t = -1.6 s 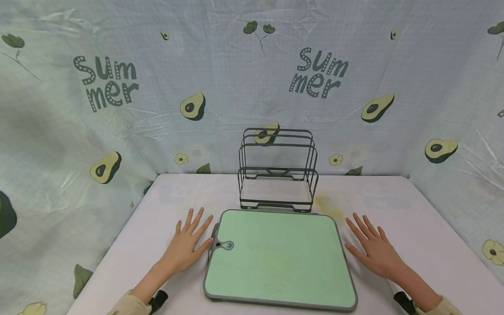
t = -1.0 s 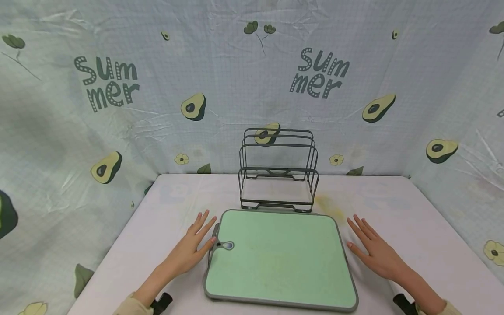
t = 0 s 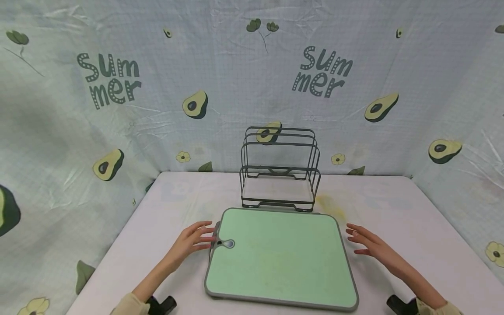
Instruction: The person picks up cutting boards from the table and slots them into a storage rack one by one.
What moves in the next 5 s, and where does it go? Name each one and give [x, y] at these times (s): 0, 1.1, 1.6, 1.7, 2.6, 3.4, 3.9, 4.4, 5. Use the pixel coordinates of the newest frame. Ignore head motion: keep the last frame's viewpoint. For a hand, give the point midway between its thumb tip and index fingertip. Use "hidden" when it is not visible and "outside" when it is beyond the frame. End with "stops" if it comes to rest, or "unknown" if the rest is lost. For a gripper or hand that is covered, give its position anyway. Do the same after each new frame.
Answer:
left hand: [207, 225] [202, 235] [203, 233] [203, 232] [203, 241] [202, 242] [201, 241] [203, 239] [203, 234]
right hand: [345, 227] [348, 241] [342, 242] [341, 243] [341, 247] [338, 245] [336, 245] [337, 243] [340, 236]

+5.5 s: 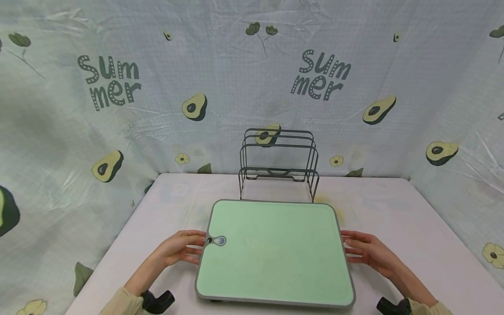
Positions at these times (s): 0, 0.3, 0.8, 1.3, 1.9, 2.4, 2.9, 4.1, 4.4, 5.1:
light green cutting board with gray rim: [275, 250] [275, 248] [278, 242] [280, 232] [281, 217] [281, 203] [283, 184] [283, 134] [288, 120] [290, 96]
left hand: [204, 237] [205, 237] [204, 232] [203, 224] [202, 207] [204, 192] [205, 176] [202, 128] [208, 117] [211, 97]
right hand: [338, 235] [339, 232] [342, 227] [348, 219] [350, 206] [352, 195] [353, 177] [357, 136] [358, 120] [363, 100]

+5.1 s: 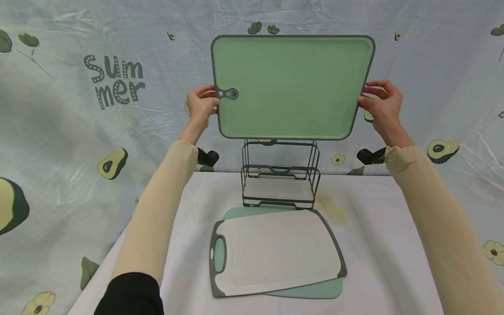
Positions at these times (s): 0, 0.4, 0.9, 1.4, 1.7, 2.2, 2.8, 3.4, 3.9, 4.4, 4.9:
light green cutting board with gray rim: [290, 89] [284, 87] [285, 92] [283, 105] [283, 111] [283, 112] [284, 112] [283, 119] [281, 130] [279, 141] [280, 145]
left hand: [214, 93] [211, 95] [215, 100] [214, 110] [216, 114] [216, 116] [217, 111] [217, 112] [219, 121] [221, 133] [223, 138]
right hand: [359, 91] [351, 90] [345, 94] [347, 109] [343, 114] [341, 112] [344, 110] [340, 113] [334, 125] [328, 137] [330, 140]

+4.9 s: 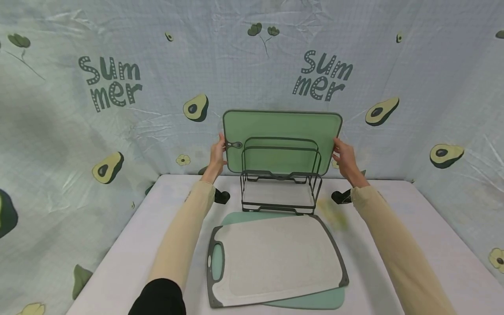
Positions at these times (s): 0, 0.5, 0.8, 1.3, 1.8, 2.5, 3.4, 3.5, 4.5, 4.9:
left hand: [223, 139] [224, 138] [222, 137] [221, 138] [220, 142] [215, 152] [216, 177] [216, 181] [190, 250] [189, 254]
right hand: [330, 139] [329, 141] [328, 140] [327, 139] [329, 143] [335, 156] [338, 178] [339, 182] [344, 232] [347, 239]

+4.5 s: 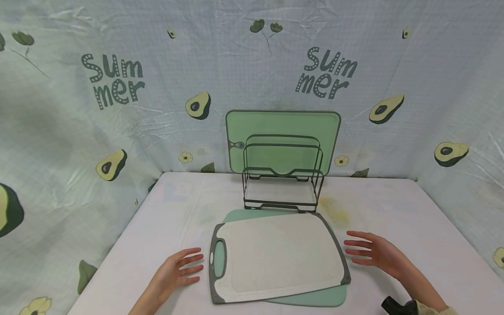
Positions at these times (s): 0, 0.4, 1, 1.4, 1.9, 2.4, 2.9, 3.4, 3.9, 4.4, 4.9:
white cutting board with gray ends: [278, 255] [278, 255] [278, 255] [278, 255] [278, 260] [278, 261] [278, 260] [277, 259] [278, 253] [279, 249] [278, 238]
left hand: [193, 248] [191, 252] [197, 254] [197, 252] [198, 254] [204, 255] [205, 254] [204, 255] [204, 250] [203, 242] [200, 233]
right hand: [347, 232] [350, 239] [346, 238] [345, 239] [345, 243] [346, 248] [342, 254] [343, 255] [345, 253] [346, 248] [346, 238]

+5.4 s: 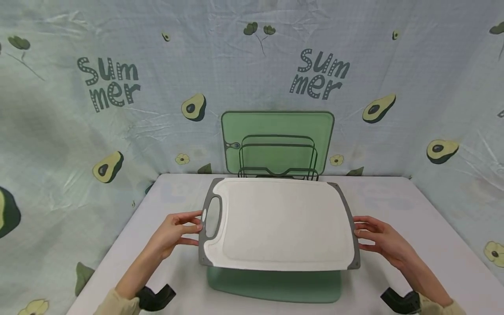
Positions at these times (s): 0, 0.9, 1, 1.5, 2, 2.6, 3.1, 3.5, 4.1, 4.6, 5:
white cutting board with gray ends: [278, 223] [284, 187] [284, 183] [285, 159] [285, 140] [283, 122] [282, 107] [283, 96] [283, 104] [284, 108] [284, 114]
left hand: [199, 218] [202, 183] [203, 179] [205, 158] [208, 140] [208, 125] [208, 112] [210, 104] [210, 104] [208, 107] [209, 113]
right hand: [348, 224] [357, 194] [358, 190] [358, 167] [353, 150] [349, 130] [347, 113] [346, 103] [347, 114] [344, 114] [342, 119]

